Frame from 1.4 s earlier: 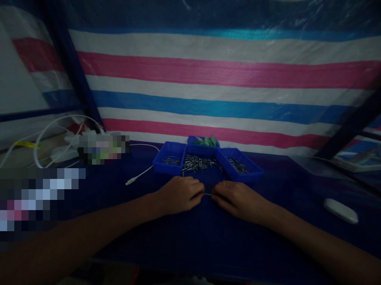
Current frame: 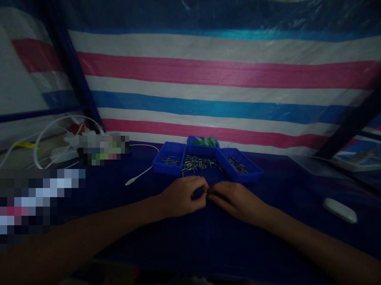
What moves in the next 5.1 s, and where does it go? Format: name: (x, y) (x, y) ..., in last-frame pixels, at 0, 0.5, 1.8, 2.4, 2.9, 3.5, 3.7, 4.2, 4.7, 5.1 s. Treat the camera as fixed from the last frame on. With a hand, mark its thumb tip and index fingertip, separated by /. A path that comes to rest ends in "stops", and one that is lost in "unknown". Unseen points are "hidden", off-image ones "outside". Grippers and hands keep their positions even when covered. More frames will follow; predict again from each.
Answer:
left hand: (204, 197)/(208, 195) (206, 197)/(205, 195) (201, 190)/(200, 190) (176, 157)/(171, 160) (192, 182)/(189, 181) (186, 182)/(182, 183) stops
right hand: (211, 198)/(211, 200) (213, 196)/(212, 198) (214, 192)/(210, 191) (226, 177)/(222, 170) (220, 183)/(212, 174) (225, 216)/(212, 211) (219, 207)/(209, 203) (214, 209)/(208, 208) stops

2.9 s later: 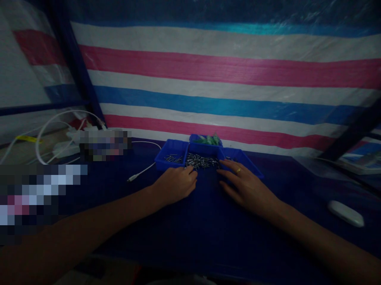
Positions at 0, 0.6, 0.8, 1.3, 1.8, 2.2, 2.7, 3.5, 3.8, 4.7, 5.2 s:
left hand: (195, 181)/(192, 180) (189, 181)/(185, 182) (189, 181)/(185, 182) (190, 182)/(184, 183) (189, 182)/(183, 184) (189, 182)/(182, 181) (190, 182)/(183, 182) (191, 181)/(185, 180) (188, 181)/(184, 181) (201, 194)/(201, 195) (205, 194)/(205, 192)
right hand: (223, 183)/(216, 173) (229, 217)/(216, 211) (224, 207)/(213, 203) (218, 209)/(211, 207) (217, 210)/(212, 209) (217, 210)/(213, 209) (218, 210)/(212, 208) (218, 211)/(213, 209) (217, 210)/(212, 209) (215, 201)/(210, 194) (217, 195)/(217, 197)

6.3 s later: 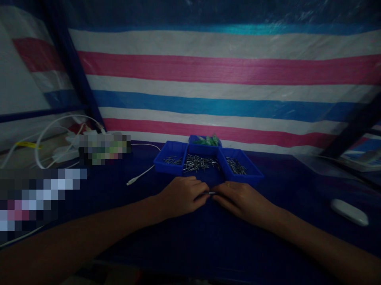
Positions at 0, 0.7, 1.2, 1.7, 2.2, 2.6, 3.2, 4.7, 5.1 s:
left hand: (207, 197)/(205, 195) (207, 192)/(205, 191) (209, 198)/(212, 197) (206, 195)/(207, 193) (209, 194)/(207, 192) (203, 191)/(201, 190) (210, 193)/(211, 193) (208, 194)/(207, 195) (213, 199)/(215, 197)
right hand: (216, 199)/(213, 197) (217, 193)/(218, 196) (212, 197)/(214, 202) (217, 196)/(215, 197) (216, 197)/(218, 202) (219, 190)/(216, 191) (217, 195)/(217, 199) (219, 195)/(218, 198) (215, 198)/(216, 205)

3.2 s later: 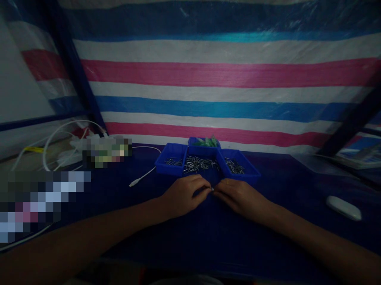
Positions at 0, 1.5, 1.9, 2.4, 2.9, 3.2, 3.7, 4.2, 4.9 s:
left hand: (210, 192)/(211, 191) (208, 193)/(207, 194) (213, 197)/(215, 195) (207, 195)/(207, 193) (204, 189)/(203, 190) (210, 194)/(210, 192) (212, 199)/(214, 197) (207, 194)/(208, 192) (203, 190)/(201, 190)

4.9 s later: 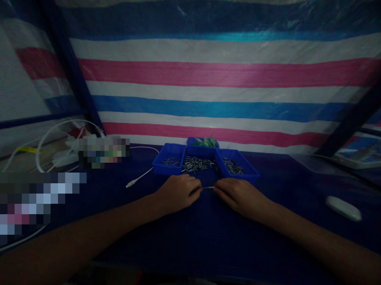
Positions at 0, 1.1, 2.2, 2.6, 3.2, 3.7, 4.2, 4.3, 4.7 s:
thin metal pin: (208, 188) (211, 195) (207, 189) (208, 188) (210, 195) (209, 193) (208, 188) stops
left hand: (200, 190)/(199, 191) (210, 199)/(213, 197) (201, 191)/(198, 193) (202, 190)/(199, 191) (208, 199)/(211, 197) (206, 198)/(203, 197) (201, 190)/(199, 192) stops
right hand: (216, 191)/(217, 194) (213, 199)/(215, 203) (214, 193)/(217, 198) (216, 192)/(214, 194) (213, 198)/(213, 201) (214, 197)/(211, 197) (217, 190)/(217, 194) (217, 191)/(217, 194) (216, 192)/(213, 193)

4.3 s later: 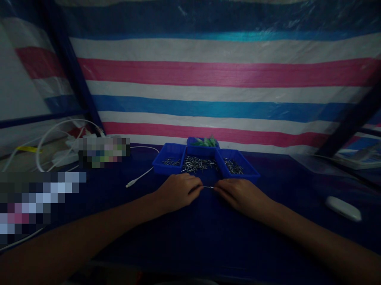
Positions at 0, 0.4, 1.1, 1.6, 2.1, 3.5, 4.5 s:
thin metal pin: (208, 187) (208, 188) (217, 172) hidden hidden hidden hidden
left hand: (201, 189)/(201, 189) (200, 191)/(199, 191) (200, 187)/(199, 184) (194, 184)/(189, 183) (196, 183)/(190, 182) (200, 191)/(201, 192) (207, 194)/(210, 191)
right hand: (217, 190)/(217, 194) (216, 192)/(213, 193) (225, 179)/(224, 181) (230, 171)/(230, 172) (218, 194)/(216, 194) (214, 198)/(210, 192) (214, 194)/(214, 197)

